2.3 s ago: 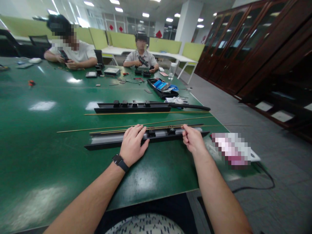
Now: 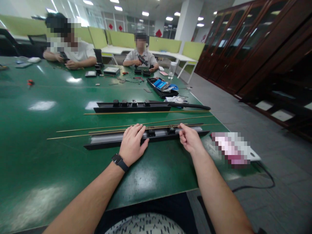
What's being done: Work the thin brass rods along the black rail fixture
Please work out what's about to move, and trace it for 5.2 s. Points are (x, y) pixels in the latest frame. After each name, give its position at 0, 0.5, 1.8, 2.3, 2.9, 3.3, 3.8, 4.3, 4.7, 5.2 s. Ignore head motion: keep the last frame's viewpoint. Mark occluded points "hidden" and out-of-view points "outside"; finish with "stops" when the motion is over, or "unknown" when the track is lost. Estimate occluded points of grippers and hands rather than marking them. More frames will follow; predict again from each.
long thin brass rod: (148, 129) (144, 129) (119, 132) (114, 133) (107, 134) (97, 135) stops

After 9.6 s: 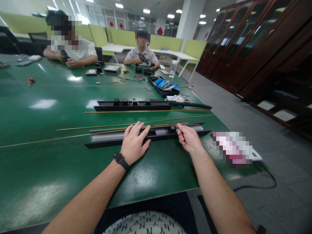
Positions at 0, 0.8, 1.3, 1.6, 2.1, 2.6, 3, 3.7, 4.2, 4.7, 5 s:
long thin brass rod: (99, 133) (102, 133) (103, 133) (103, 132) (104, 132) (104, 132) (104, 132) (106, 132) stops

